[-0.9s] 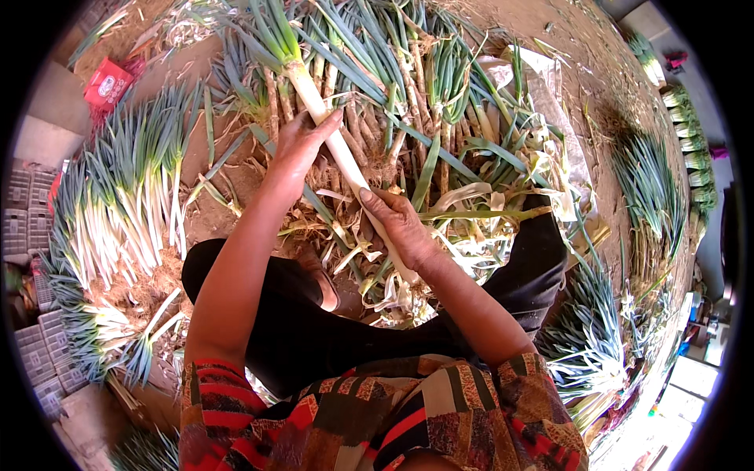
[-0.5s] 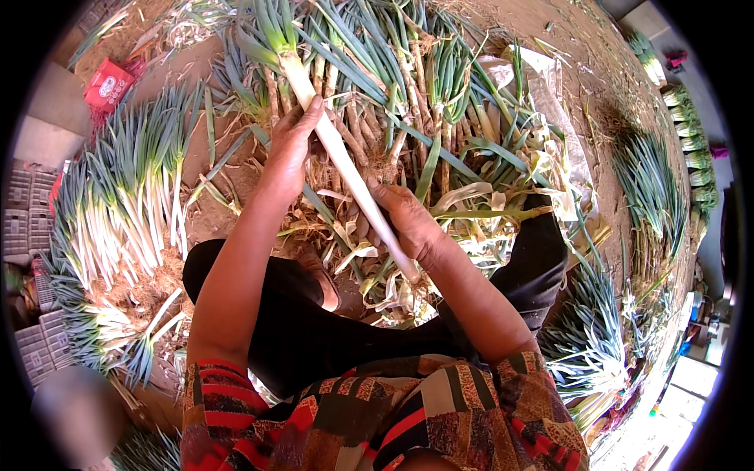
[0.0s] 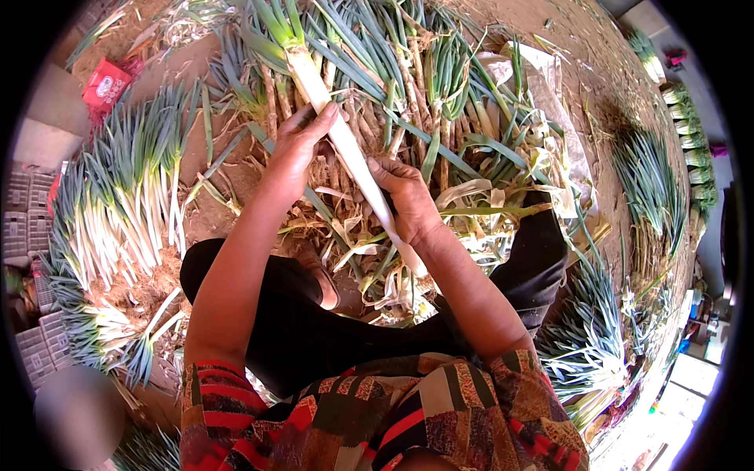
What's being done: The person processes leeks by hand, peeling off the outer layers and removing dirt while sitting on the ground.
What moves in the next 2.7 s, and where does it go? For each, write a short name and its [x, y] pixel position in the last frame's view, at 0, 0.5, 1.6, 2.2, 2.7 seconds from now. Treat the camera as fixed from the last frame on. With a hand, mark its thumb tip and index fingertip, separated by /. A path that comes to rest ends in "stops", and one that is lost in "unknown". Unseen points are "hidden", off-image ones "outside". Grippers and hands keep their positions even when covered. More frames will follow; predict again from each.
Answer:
leek with long white stalk and green leaves: [341, 135] [332, 132] [281, 150] [263, 145] [339, 109]
left hand: [331, 106]/[336, 105] [317, 97]/[326, 101] [250, 89]/[255, 111] [214, 86]/[225, 103] [311, 94]/[330, 99]
right hand: [370, 166]/[359, 171] [375, 178]/[365, 181] [407, 171]/[406, 185] [356, 219]/[365, 191] [346, 126]/[336, 123]

